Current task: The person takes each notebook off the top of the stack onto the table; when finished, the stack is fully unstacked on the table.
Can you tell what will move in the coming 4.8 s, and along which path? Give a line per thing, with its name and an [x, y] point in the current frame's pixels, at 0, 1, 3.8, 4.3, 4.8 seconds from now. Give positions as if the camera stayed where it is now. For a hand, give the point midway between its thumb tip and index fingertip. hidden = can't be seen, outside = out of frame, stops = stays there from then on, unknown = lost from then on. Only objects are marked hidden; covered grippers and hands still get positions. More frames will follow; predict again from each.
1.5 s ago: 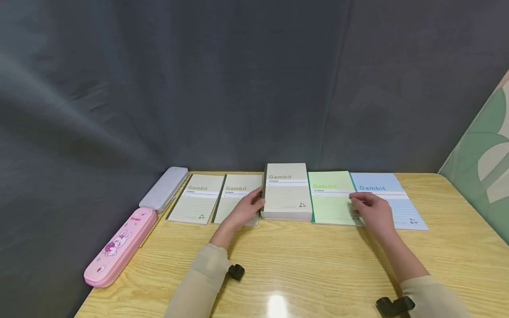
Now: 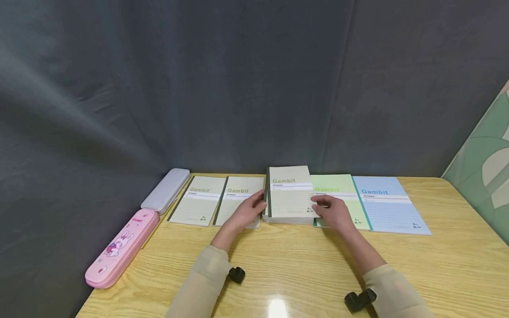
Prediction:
beige Gambit notebook: [292, 191] [328, 194] [446, 207] stops
right hand: [318, 203] [357, 206] [506, 217] unknown

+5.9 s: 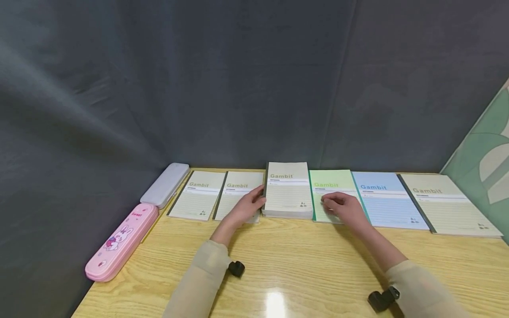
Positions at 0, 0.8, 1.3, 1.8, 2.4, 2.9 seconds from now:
beige Gambit notebook: [288, 185] [288, 186] [292, 187] [298, 192] [318, 200] [354, 212]
right hand: [330, 199] [314, 200] [320, 200] [329, 203] [351, 209] [385, 225]

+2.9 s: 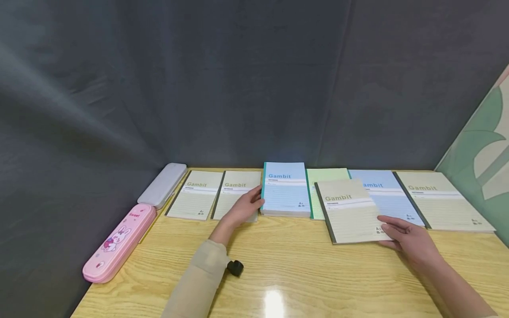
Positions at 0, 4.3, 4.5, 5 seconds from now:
beige Gambit notebook: [351, 209] [479, 276] stops
right hand: [382, 222] [465, 251] [431, 241] [360, 215]

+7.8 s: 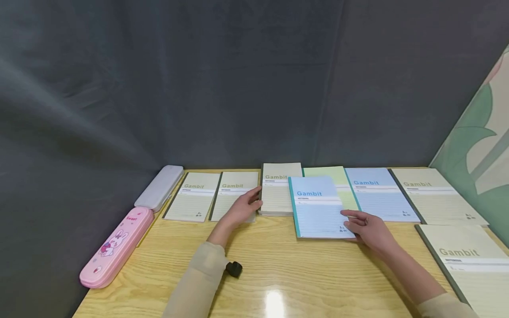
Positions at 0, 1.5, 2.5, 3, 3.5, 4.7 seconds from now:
blue Gambit notebook: [318, 206] [382, 255] [394, 261] [401, 264] stops
right hand: [348, 219] [420, 278] unknown

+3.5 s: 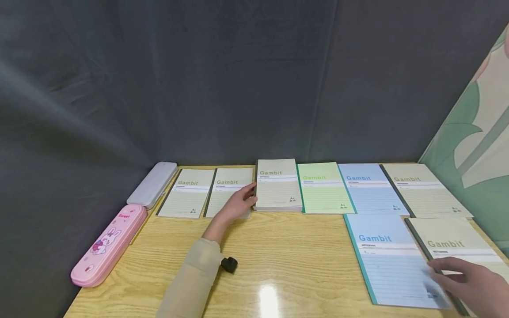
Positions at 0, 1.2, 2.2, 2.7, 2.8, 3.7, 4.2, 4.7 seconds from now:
beige Gambit notebook: [278, 182] [278, 182] [278, 183] [283, 188] [286, 191] [307, 213] [315, 230] [323, 243]

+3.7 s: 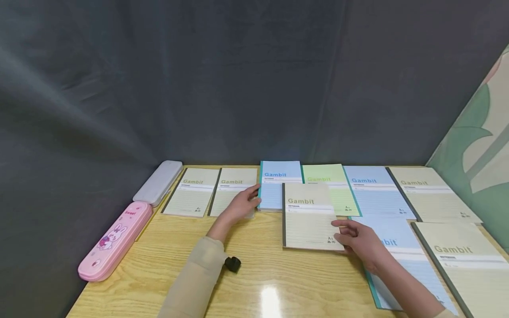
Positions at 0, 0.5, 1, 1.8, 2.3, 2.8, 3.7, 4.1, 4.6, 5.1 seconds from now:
beige Gambit notebook: [311, 215] [319, 231] [327, 245] [332, 255] stops
blue Gambit notebook: [281, 184] [281, 184] [281, 184] [281, 184] [281, 184] [281, 184] [281, 184] [281, 184] [280, 186] [271, 191]
right hand: [339, 230] [348, 248] [359, 263] [364, 274] [367, 278] [356, 240] [308, 194] stops

